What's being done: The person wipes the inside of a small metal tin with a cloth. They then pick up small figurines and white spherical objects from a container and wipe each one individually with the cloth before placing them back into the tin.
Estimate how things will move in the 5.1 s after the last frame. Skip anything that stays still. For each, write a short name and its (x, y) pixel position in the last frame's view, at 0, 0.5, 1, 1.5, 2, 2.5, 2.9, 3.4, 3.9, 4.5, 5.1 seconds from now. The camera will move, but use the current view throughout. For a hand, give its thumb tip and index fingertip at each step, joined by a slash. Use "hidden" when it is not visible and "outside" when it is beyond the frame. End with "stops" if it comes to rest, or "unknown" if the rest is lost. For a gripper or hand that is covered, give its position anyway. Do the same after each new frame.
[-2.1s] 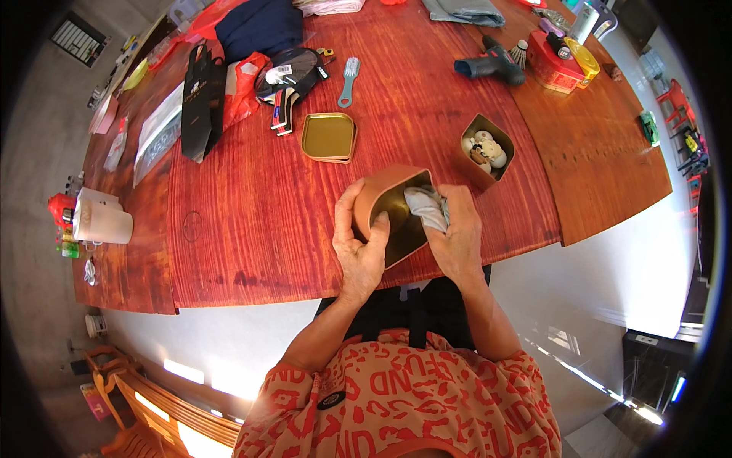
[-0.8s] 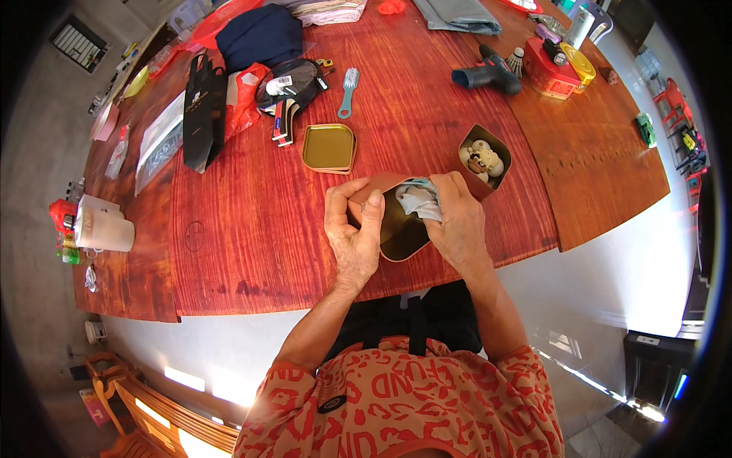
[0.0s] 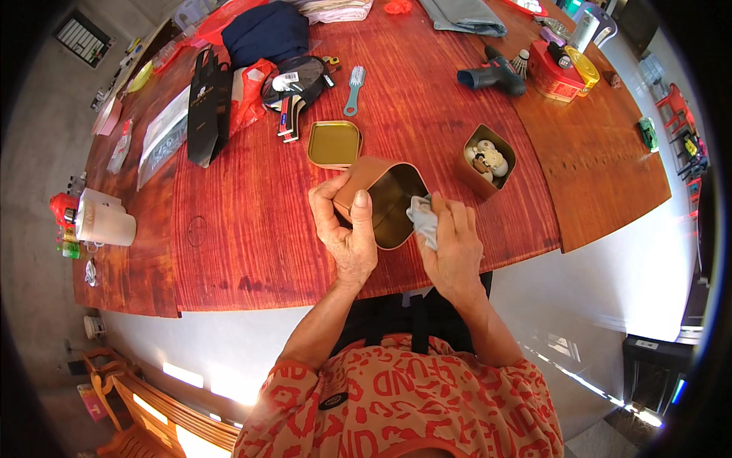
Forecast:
empty copper-colored square tin: (383, 203) (395, 199) (388, 198) (392, 194) (387, 210) (392, 239) (379, 227) (404, 249) (412, 249) (411, 249) (405, 237)
light grey cloth: (423, 220) (403, 258) (405, 246) (388, 245) (442, 213) (435, 224) (433, 241) (442, 211) (437, 204) (428, 202) (450, 209)
left hand: (357, 192)/(346, 178) (391, 211)/(366, 184) (341, 189)/(363, 180) (341, 192)/(384, 184) (338, 194)/(368, 185) (352, 201)/(382, 200) (337, 195)/(369, 192) (369, 206)/(391, 210) (388, 208)/(400, 210) (392, 212)/(394, 209) (375, 215)/(364, 186)
right hand: (425, 235)/(433, 200) (405, 261)/(400, 241) (392, 248)/(405, 234) (375, 253)/(378, 243) (426, 220)/(434, 193) (432, 231)/(418, 214) (430, 250)/(418, 230) (437, 221)/(427, 207) (430, 218)/(439, 209) (424, 214)/(435, 206) (443, 218)/(450, 212)

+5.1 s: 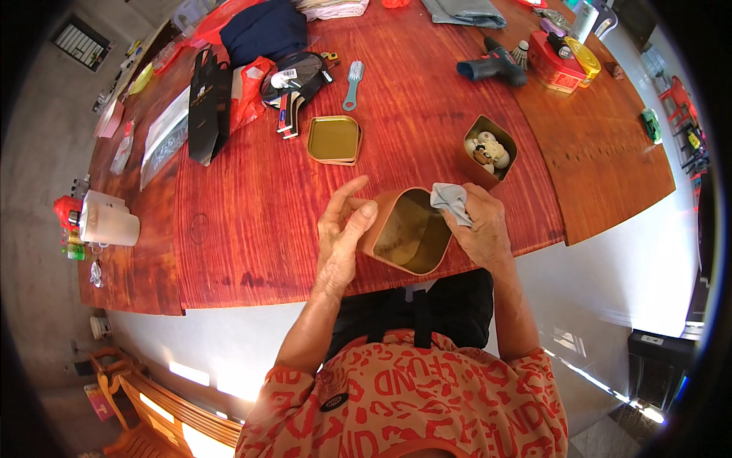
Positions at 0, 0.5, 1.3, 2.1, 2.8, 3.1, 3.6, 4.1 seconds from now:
empty copper-colored square tin: (406, 230) (407, 233) (400, 213) (398, 214) (402, 215) (404, 219) (399, 219) (392, 214)
light grey cloth: (451, 202) (438, 187) (429, 196) (427, 203) (435, 199) (435, 206) (439, 254) (434, 221)
left hand: (374, 208)/(363, 179) (399, 212)/(388, 189) (400, 202)/(378, 181) (386, 204)/(369, 182) (409, 214)/(380, 166) (401, 214)/(372, 173) (391, 216)/(360, 175) (389, 214)/(350, 174)
right hand: (444, 210)/(451, 204) (434, 198)/(445, 189) (421, 211)/(425, 187) (427, 206)/(433, 187) (437, 200)/(441, 188) (436, 208)/(442, 202) (437, 241)/(434, 240) (430, 221)/(433, 196)

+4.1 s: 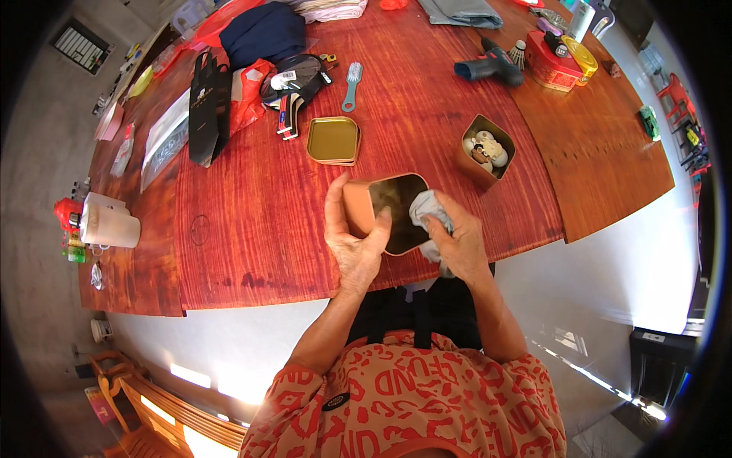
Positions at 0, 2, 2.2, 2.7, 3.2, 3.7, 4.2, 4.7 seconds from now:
empty copper-colored square tin: (390, 213) (409, 187) (411, 190) (416, 222) (409, 238) (405, 219) (400, 215) (411, 209)
light grey cloth: (431, 220) (434, 232) (440, 227) (440, 198) (423, 210) (446, 205) (447, 201) (444, 248)
left hand: (387, 213)/(347, 175) (419, 190)/(431, 190) (421, 206)/(430, 202) (432, 249)/(431, 235) (423, 260)/(424, 254) (402, 236)/(408, 228) (391, 231)/(399, 220) (425, 235)/(426, 223)
right hand: (427, 220)/(430, 195) (420, 241)/(441, 205) (432, 235)/(439, 202) (439, 204)/(432, 182) (425, 213)/(418, 196) (443, 218)/(439, 184) (446, 210)/(437, 179) (449, 244)/(443, 226)

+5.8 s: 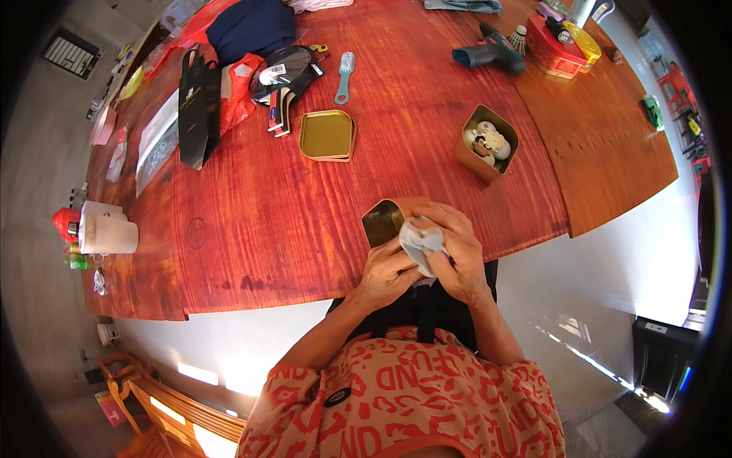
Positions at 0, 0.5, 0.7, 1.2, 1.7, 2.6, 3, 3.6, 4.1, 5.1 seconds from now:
empty copper-colored square tin: (391, 223) (385, 228) (385, 225) (389, 248) (399, 261) (401, 260) (379, 237) (396, 232) (390, 221) (378, 201)
light grey cloth: (420, 243) (409, 241) (402, 253) (406, 238) (395, 222) (393, 207) (392, 247) (425, 190) (431, 228) (410, 216)
left hand: (425, 265)/(427, 256) (419, 274)/(420, 263) (414, 276)/(416, 264) (421, 276)/(418, 253) (407, 289)/(408, 279) (410, 299)/(408, 292) (411, 288)/(411, 282) (409, 270)/(410, 253) (396, 261)/(398, 254) (385, 223)/(392, 209)
right hand: (433, 247)/(420, 226) (420, 247)/(409, 226) (413, 260)/(401, 239) (417, 243)/(407, 220) (405, 225)/(392, 219) (397, 211)/(389, 216) (409, 247)/(398, 230) (433, 194)/(412, 185) (425, 233)/(410, 213) (412, 230)/(416, 197)

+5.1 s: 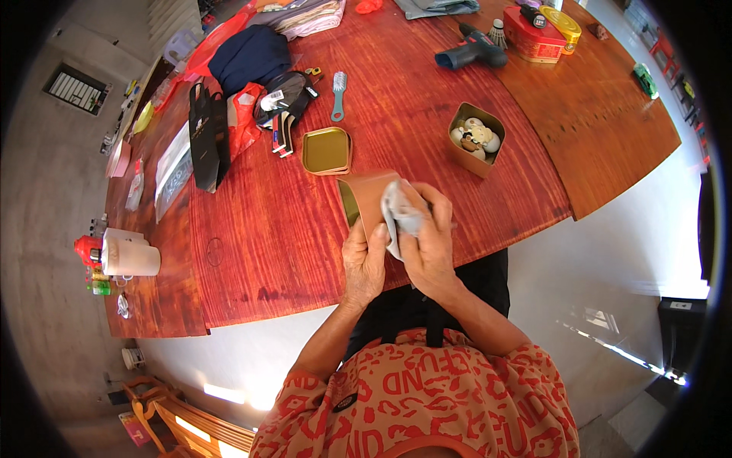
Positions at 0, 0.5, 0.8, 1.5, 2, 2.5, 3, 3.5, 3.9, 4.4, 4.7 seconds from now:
empty copper-colored square tin: (368, 203) (366, 203) (388, 230) (396, 223) (391, 201) (386, 173) (374, 104) (368, 95) stops
light grey cloth: (400, 214) (399, 232) (412, 210) (434, 198) (419, 273) (427, 266) (438, 228) stops
left hand: (377, 223)/(384, 210) (372, 224)/(389, 214) (415, 256)/(417, 243) (420, 263)/(421, 255) (411, 230)/(407, 231) (418, 201)/(405, 208) (400, 124)/(386, 129) (396, 120)/(376, 96) (476, 141)/(467, 127) (480, 155)/(471, 136) (484, 153)/(468, 140)
right hand: (404, 228)/(403, 195) (403, 245)/(402, 206) (413, 196)/(403, 188) (437, 186)/(417, 182) (420, 232)/(407, 234) (436, 243)/(427, 248) (441, 212)/(446, 204) (444, 216)/(448, 193) (441, 215)/(446, 200) (440, 217)/(447, 205) (442, 217)/(449, 212)

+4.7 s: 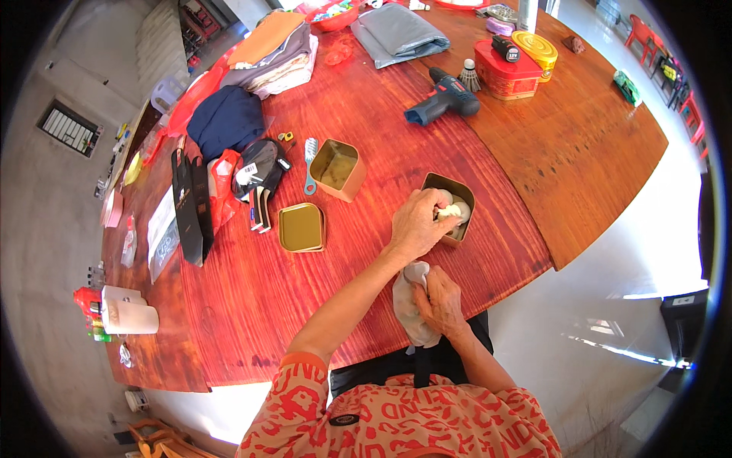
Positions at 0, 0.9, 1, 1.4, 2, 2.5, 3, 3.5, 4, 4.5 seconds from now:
empty copper-colored square tin: (337, 169) (347, 177) stops
light grey cloth: (412, 302) (413, 300) (413, 301) (411, 304) (426, 294) (382, 278) (391, 305) (372, 285) (408, 300) (387, 310)
small cream animal figurine: (450, 212) (445, 206) (445, 206) (449, 206) (407, 209) (371, 263) (367, 272) (367, 279) (368, 286) (367, 290)
left hand: (457, 219)/(441, 207) (362, 203)/(352, 194) (376, 202)/(364, 191) (448, 222)/(445, 201) (409, 211)/(413, 201) (370, 276)/(378, 257) (354, 279)/(361, 263) (364, 294)/(372, 275) (357, 293)/(367, 276) (363, 302)/(373, 283)
right hand: (418, 286)/(425, 282) (419, 288)/(424, 281) (420, 288)/(423, 279) (415, 292)/(420, 279) (434, 280)/(436, 266) (390, 271)/(380, 246) (399, 311)/(385, 289) (382, 293)/(365, 275) (405, 304)/(391, 290) (388, 314)/(373, 300)

